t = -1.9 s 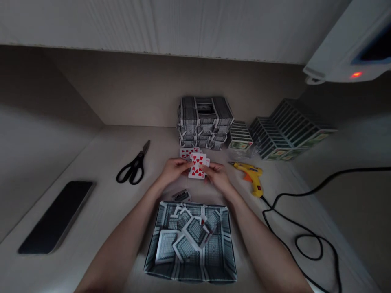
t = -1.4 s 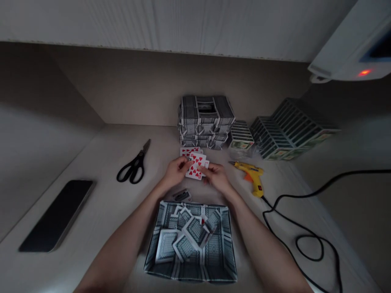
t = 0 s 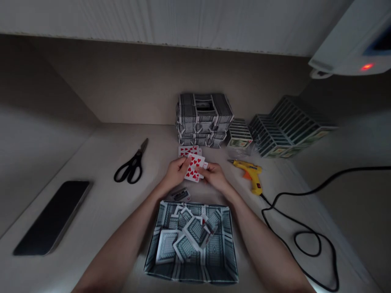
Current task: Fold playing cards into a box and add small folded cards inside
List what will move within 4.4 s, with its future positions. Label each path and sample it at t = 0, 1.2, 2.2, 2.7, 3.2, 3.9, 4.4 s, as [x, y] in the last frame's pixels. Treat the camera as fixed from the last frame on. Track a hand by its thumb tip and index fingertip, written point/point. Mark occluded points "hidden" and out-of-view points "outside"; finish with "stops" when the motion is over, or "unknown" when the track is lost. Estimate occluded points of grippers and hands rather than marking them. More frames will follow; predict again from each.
pair of red heart playing cards: [195, 168] [196, 165] [198, 163] [197, 173] [194, 175] [191, 174] [193, 178]
left hand: [191, 160]/[186, 170] [191, 160]/[186, 171] [193, 163]/[188, 174] [196, 171]/[186, 178] [194, 166]/[190, 173] [190, 159]/[184, 170] [193, 166]/[186, 174]
right hand: [196, 169]/[197, 174] [197, 165]/[199, 171] [199, 163]/[200, 169] [200, 162]/[198, 161] [197, 167]/[198, 169] [195, 167]/[195, 169] [194, 170]/[198, 174]

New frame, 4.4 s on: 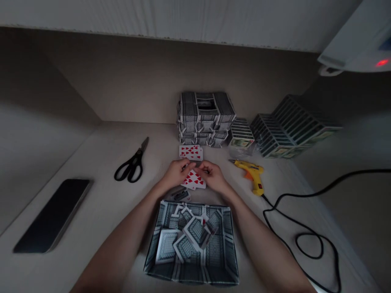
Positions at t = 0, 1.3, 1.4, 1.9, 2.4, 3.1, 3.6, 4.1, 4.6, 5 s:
pair of red heart playing cards: [194, 177] [194, 176] [194, 176] [194, 174] [193, 168] [193, 173] [195, 166] [195, 165] [196, 162] [196, 160]
left hand: [194, 165]/[187, 173] [192, 162]/[185, 171] [194, 164]/[187, 172] [194, 164]/[189, 169] [193, 163]/[191, 161] [192, 161]/[189, 168] [195, 165]/[193, 162] [194, 164]/[192, 165] [193, 164]/[192, 163] [190, 159]/[192, 158]
right hand: [195, 170]/[200, 174] [197, 167]/[201, 173] [197, 166]/[202, 173] [198, 165]/[198, 168] [201, 162]/[199, 165] [196, 166]/[196, 168] [200, 161]/[201, 165] stops

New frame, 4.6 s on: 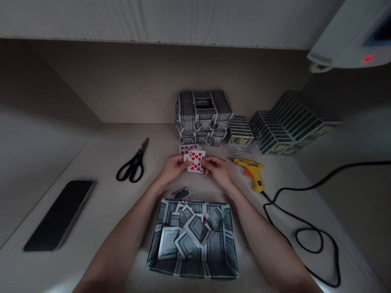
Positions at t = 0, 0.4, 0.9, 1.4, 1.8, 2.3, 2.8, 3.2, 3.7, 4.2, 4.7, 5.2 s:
right hand: [201, 161]/[202, 162] [202, 160]/[202, 162] [201, 162]/[201, 168] [201, 163]/[199, 168] [195, 167]/[194, 173] [194, 170]/[189, 165] [194, 171]/[190, 169] [200, 162]/[203, 171] [199, 162]/[201, 172] stops

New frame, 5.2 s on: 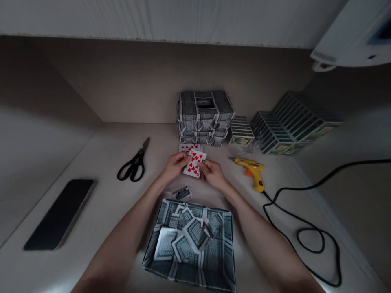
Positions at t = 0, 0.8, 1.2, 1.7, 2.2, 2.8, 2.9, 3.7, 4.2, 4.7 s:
left hand: [192, 159]/[187, 165] [193, 157]/[185, 169] [191, 158]/[189, 164] [191, 157]/[186, 167] [190, 156]/[185, 168] [194, 159]/[190, 172] [194, 159]/[191, 172] [191, 159]/[190, 157] [193, 159]/[191, 159] [194, 160]/[193, 159]
right hand: [197, 163]/[201, 173] [196, 164]/[201, 176] [195, 164]/[199, 176] [195, 164]/[200, 176] [196, 162]/[196, 167] [202, 159]/[198, 159] [203, 158]/[198, 159] [202, 160]/[202, 159] stops

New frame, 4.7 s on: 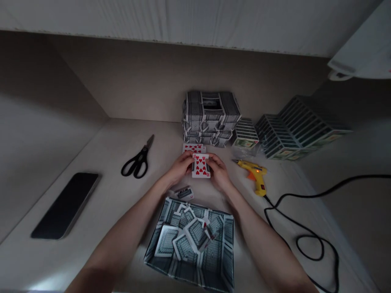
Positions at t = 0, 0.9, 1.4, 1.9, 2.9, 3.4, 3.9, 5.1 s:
pair of red heart playing cards: [201, 165] [199, 169] [194, 173] [193, 178] [193, 170] [197, 170] stops
left hand: [197, 160]/[196, 159] [194, 161]/[195, 162] [192, 162]/[194, 162] [193, 167]/[196, 168] [200, 160]/[196, 164] [200, 161]/[199, 164] [198, 160]/[195, 166] [197, 161]/[194, 166]
right hand: [207, 161]/[205, 157] [204, 164]/[205, 162] [206, 165]/[198, 165] [200, 166]/[201, 177] [196, 167]/[194, 171] [198, 163]/[196, 169] stops

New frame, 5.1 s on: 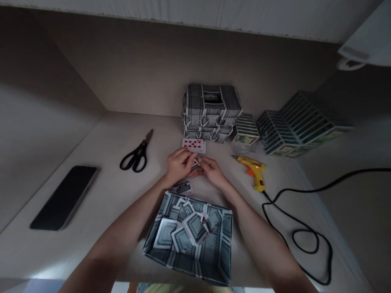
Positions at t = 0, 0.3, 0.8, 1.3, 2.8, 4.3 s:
pair of red heart playing cards: [195, 164] [195, 163] [193, 162] [200, 158] [199, 156] [196, 156]
left hand: [196, 156]/[193, 161] [194, 153]/[191, 160] [193, 151]/[190, 160] [197, 158]/[199, 154] [196, 154]/[193, 152] [191, 151]/[193, 150]
right hand: [197, 159]/[195, 164] [198, 159]/[196, 164] [198, 160]/[197, 164] [204, 159]/[198, 157] [198, 160]/[202, 157] [203, 155]/[200, 153]

